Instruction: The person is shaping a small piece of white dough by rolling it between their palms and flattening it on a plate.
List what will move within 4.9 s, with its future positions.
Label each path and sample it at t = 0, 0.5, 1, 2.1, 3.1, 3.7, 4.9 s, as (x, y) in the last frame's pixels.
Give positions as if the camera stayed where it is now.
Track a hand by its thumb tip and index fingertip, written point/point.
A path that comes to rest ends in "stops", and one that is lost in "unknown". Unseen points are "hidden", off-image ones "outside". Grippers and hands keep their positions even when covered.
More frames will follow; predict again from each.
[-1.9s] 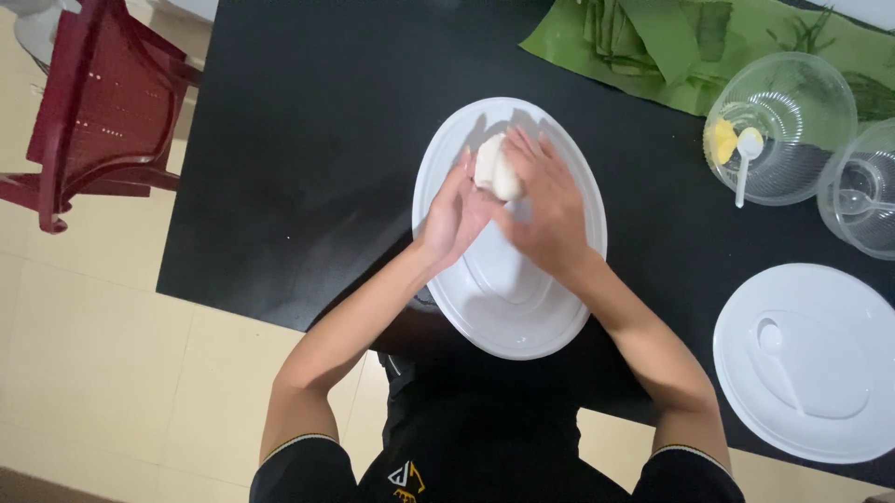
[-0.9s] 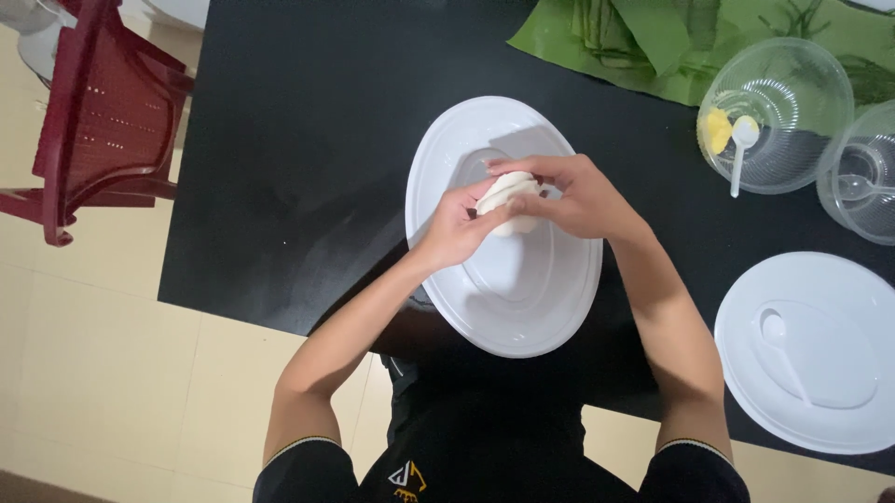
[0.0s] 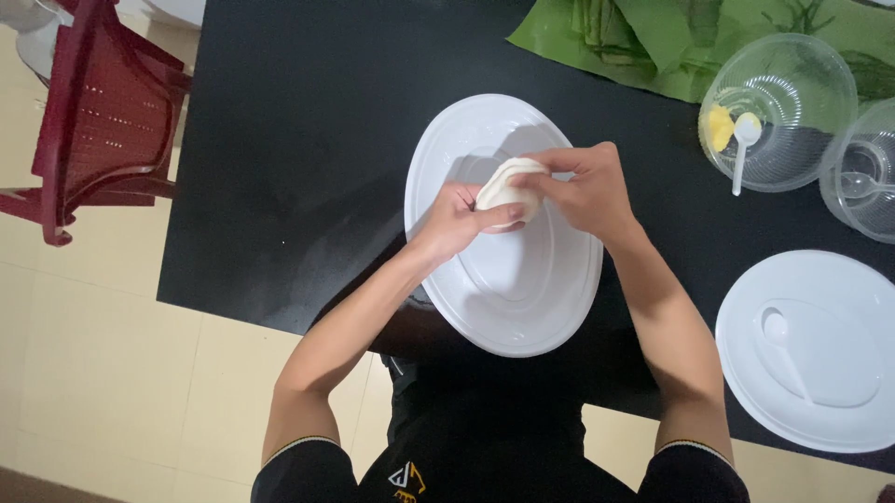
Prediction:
white dough piece: (510, 191) (500, 184) (467, 173) (507, 188) (473, 160) (469, 164) (472, 176)
left hand: (527, 210)/(521, 203) (451, 143)/(513, 165) (466, 145)/(481, 144) (502, 182)/(511, 197) (414, 156)/(496, 133) (481, 161)/(498, 158) (482, 178)/(487, 187)
right hand: (518, 181)/(518, 169) (492, 220)/(494, 154) (484, 277)/(461, 174) (518, 181)/(508, 172) (451, 245)/(471, 155) (508, 230)/(468, 162) (478, 246)/(467, 170)

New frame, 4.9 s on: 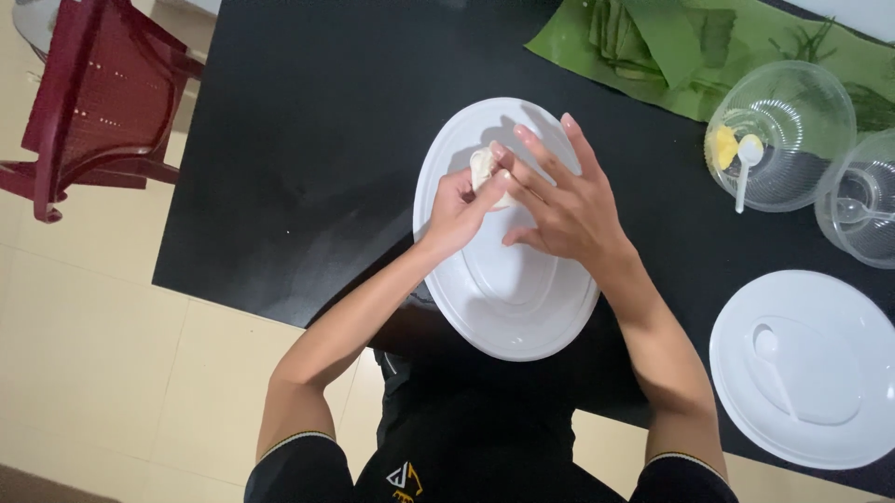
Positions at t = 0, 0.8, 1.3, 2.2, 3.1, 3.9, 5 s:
white dough piece: (489, 176) (510, 192) (520, 216) (526, 209) (483, 164) (488, 157) (496, 167)
left hand: (497, 180)/(500, 189) (539, 195)/(543, 199) (543, 223)/(535, 232) (534, 200)/(538, 218) (503, 151)/(501, 147) (499, 150)/(497, 135) (445, 136)/(502, 139)
right hand: (495, 245)/(487, 169) (551, 160)/(518, 154) (503, 217)/(497, 195) (593, 132)/(505, 174) (553, 202)/(557, 199) (529, 210)/(543, 211) (521, 188)/(523, 187)

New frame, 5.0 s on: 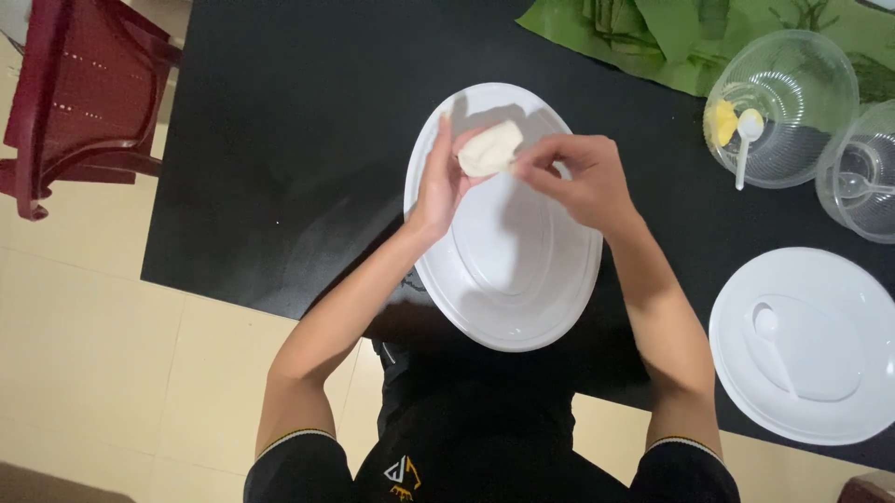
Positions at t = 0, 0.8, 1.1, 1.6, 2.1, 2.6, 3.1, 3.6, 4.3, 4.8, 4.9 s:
white dough piece: (489, 149) (516, 168) (508, 168) (508, 176) (513, 179) (509, 184) (505, 185) (508, 185) (507, 164) (526, 152) (521, 157)
left hand: (435, 117)/(495, 120) (514, 168)/(516, 200) (518, 175)/(521, 147) (519, 170)/(527, 154) (519, 170)/(525, 176) (534, 213)/(525, 184) (533, 207)/(519, 192) (522, 191)/(514, 183) (505, 158)/(514, 166) (507, 154)/(534, 141) (473, 143)/(528, 135)
right hand: (515, 170)/(518, 169) (517, 172)/(526, 146) (520, 174)/(525, 145) (525, 193)/(523, 148) (501, 229)/(495, 131) (508, 198)/(496, 157) (496, 209)/(489, 167) (587, 167)/(494, 127) (523, 148)/(510, 150) (542, 119)/(531, 132) (540, 131)/(535, 110)

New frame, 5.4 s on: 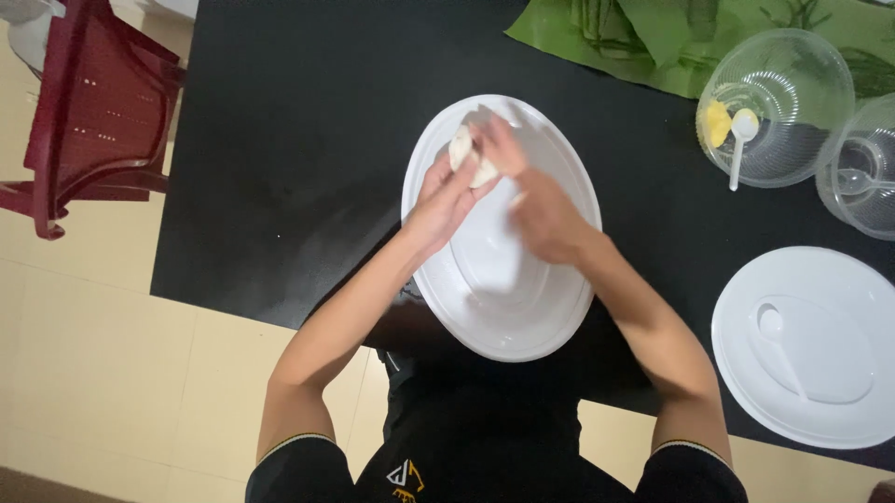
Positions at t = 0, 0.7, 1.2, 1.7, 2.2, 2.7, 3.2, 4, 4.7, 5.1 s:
white dough piece: (473, 158) (502, 202) (508, 189) (488, 184) (502, 208) (497, 204) (496, 186) (574, 201) (526, 226) (589, 183)
left hand: (471, 154)/(486, 136) (520, 219)/(521, 202) (508, 183)/(516, 184) (513, 189)/(512, 173) (530, 227)/(533, 205) (523, 214)/(527, 194) (429, 130)/(518, 158) (397, 136)/(516, 125) (515, 133)/(569, 145) (608, 56)/(590, 151)
right hand: (495, 192)/(477, 163) (481, 203)/(479, 193) (493, 175)/(500, 152) (490, 254)/(477, 152) (483, 252)/(468, 197) (480, 225)/(470, 186) (473, 255)/(473, 159) (609, 133)/(566, 193) (526, 272)/(534, 192) (684, 173)/(668, 142)

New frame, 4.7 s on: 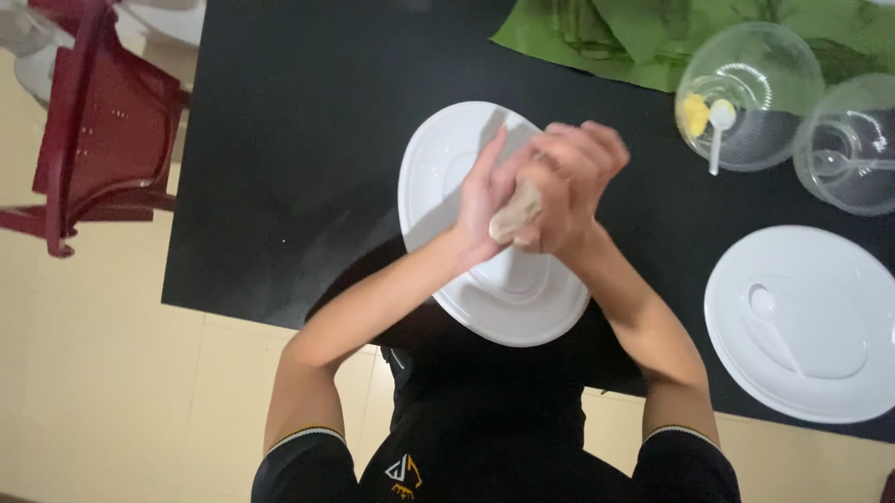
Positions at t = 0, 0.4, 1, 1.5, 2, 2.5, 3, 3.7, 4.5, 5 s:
white dough piece: (517, 211) (569, 162) (550, 208) (570, 206) (577, 209) (557, 205) (446, 90) (610, 216) (610, 214) (603, 210)
large white oval plate: (498, 224) (498, 224) (498, 224) (546, 211) (560, 223) (545, 231) (551, 229) (546, 220) stops
left hand: (503, 127)/(555, 136) (577, 45)/(568, 133) (568, 245)/(591, 172) (564, 239)/(566, 174) (581, 268)/(560, 224) (530, 293)/(534, 260) (556, 319)/(529, 266) (608, 194)/(641, 160) (609, 249)/(623, 192) (586, 248)/(605, 186)
right hand: (518, 247)/(522, 176) (655, 149)/(640, 123) (512, 222)/(527, 185) (570, 220)/(582, 192) (585, 205)/(596, 199) (535, 223)/(550, 192) (453, 99)/(446, 80) (599, 194)/(583, 173) (594, 215)/(603, 199) (604, 203)/(616, 201)

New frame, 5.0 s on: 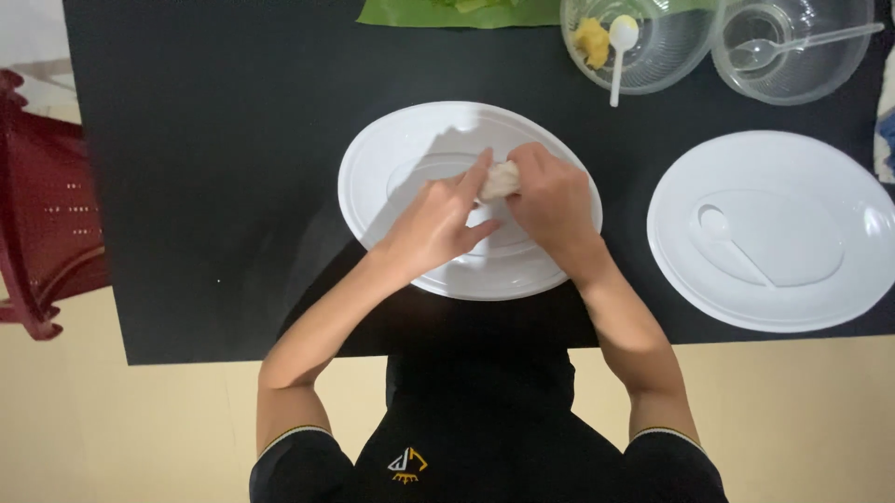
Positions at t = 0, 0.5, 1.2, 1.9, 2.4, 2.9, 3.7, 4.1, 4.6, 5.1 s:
white dough piece: (501, 180) (485, 191) (463, 206) (479, 187) (471, 188) (454, 209) (441, 178) (408, 189) (459, 244) (510, 182)
large white oval plate: (470, 200) (470, 200) (470, 200) (470, 200) (470, 200) (470, 200) (458, 186) (450, 185) (447, 189) (440, 203)
left hand: (489, 225)/(490, 158) (475, 183)/(472, 188) (475, 233)/(433, 221) (480, 207)/(469, 205) (415, 188)/(491, 188) (478, 238)/(460, 154) (404, 148)/(383, 146) (398, 143)/(381, 142) (403, 144)/(386, 142) (420, 162)/(406, 177)
right hand: (507, 171)/(516, 166) (495, 175)/(500, 185) (465, 222)/(468, 200) (474, 188)/(477, 158) (430, 229)/(456, 155) (442, 212)/(438, 162) (434, 199)/(447, 160) (413, 183)/(400, 177) (473, 243)/(447, 239) (508, 207)/(509, 164)

